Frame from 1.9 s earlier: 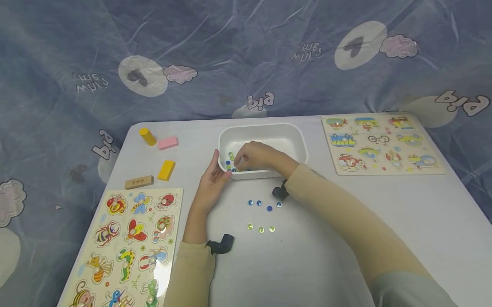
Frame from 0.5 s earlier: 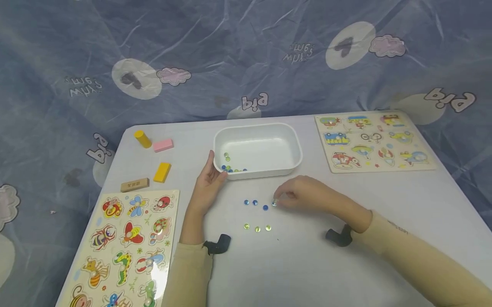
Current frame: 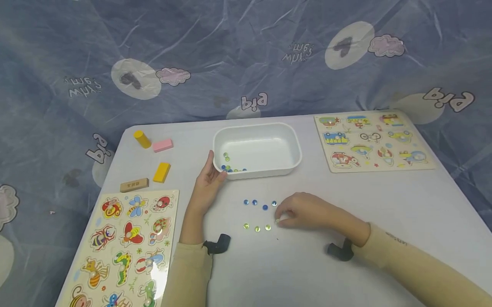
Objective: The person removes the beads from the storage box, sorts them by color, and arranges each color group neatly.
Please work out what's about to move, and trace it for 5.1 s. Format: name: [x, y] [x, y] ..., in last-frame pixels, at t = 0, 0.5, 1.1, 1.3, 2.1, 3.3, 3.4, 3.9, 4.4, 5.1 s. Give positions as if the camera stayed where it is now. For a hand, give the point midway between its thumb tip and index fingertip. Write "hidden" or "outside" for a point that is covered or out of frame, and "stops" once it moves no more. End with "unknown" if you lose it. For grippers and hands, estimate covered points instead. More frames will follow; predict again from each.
green glass bead: [228, 159] [228, 159] [228, 159] [228, 159] [228, 159] [232, 155] [235, 153] [268, 175] [285, 211] [289, 221]
right hand: [283, 224] [284, 227] [284, 200] [276, 176] [239, 156] [238, 155] [241, 155] [273, 178] [291, 212] [294, 225]

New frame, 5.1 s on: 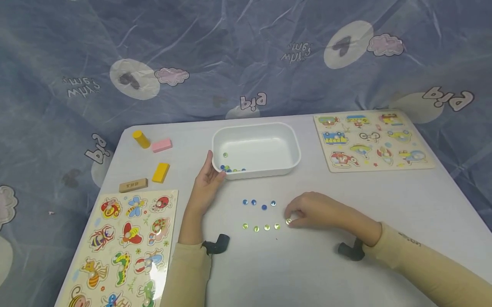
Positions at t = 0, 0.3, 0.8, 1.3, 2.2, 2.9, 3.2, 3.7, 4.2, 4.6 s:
green glass bead: hidden hidden hidden hidden hidden [229, 161] [240, 150] [283, 173] [301, 213] [300, 220]
right hand: [293, 225] [294, 224] [290, 198] [266, 165] [234, 163] [234, 161] [245, 152] [290, 177] [307, 218] [307, 223]

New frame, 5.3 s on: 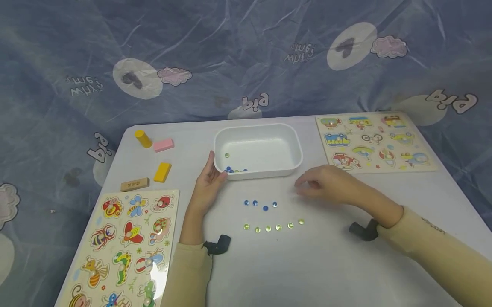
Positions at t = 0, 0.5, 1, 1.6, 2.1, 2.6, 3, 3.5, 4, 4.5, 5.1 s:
blue glass bead: hidden hidden hidden hidden [225, 166] [227, 161] [250, 162] [288, 189] [285, 198] stops
right hand: [303, 192] [270, 157] [242, 163] [231, 167] [230, 167] [233, 162] [256, 165] [295, 192] [290, 201] [290, 202] [280, 168]

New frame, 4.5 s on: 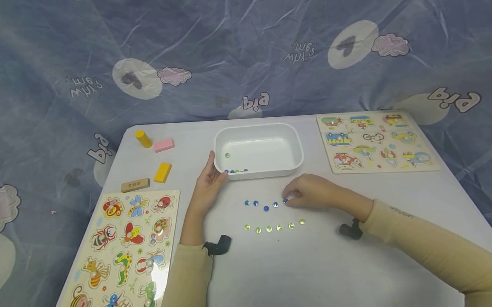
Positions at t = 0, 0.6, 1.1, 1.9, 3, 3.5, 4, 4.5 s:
blue glass bead: hidden hidden hidden hidden [286, 171] [296, 193] [294, 198] [294, 199]
right hand: [291, 202] [280, 168] [264, 168] [252, 172] [291, 175] [301, 197] [299, 201] [300, 185]

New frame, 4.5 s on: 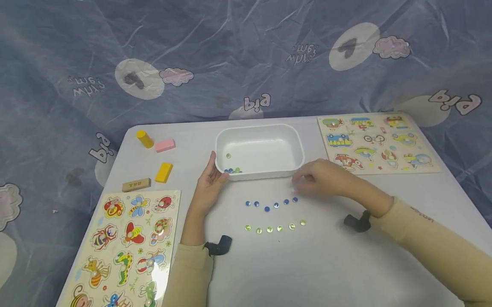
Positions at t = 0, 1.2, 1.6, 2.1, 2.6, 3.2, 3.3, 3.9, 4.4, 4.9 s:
green glass bead: hidden [236, 168] [235, 168] [233, 168] [247, 159] [304, 187] [310, 199] [314, 217] [314, 219] [314, 222]
right hand: [300, 186] [242, 169] [241, 167] [237, 169] [252, 161] [310, 191] [318, 202] [320, 221] [320, 223] [320, 217]

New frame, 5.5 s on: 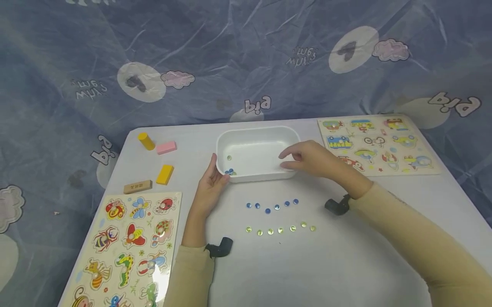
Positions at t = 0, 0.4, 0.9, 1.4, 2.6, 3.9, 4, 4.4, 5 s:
green glass bead: [313, 229] [313, 229] [313, 229] [313, 229] [313, 229] [313, 229] [313, 229] [314, 236] [303, 247]
right hand: [286, 164] [260, 168] [249, 175] [248, 175] [311, 190] [317, 199] [319, 206] [323, 230] [309, 244]

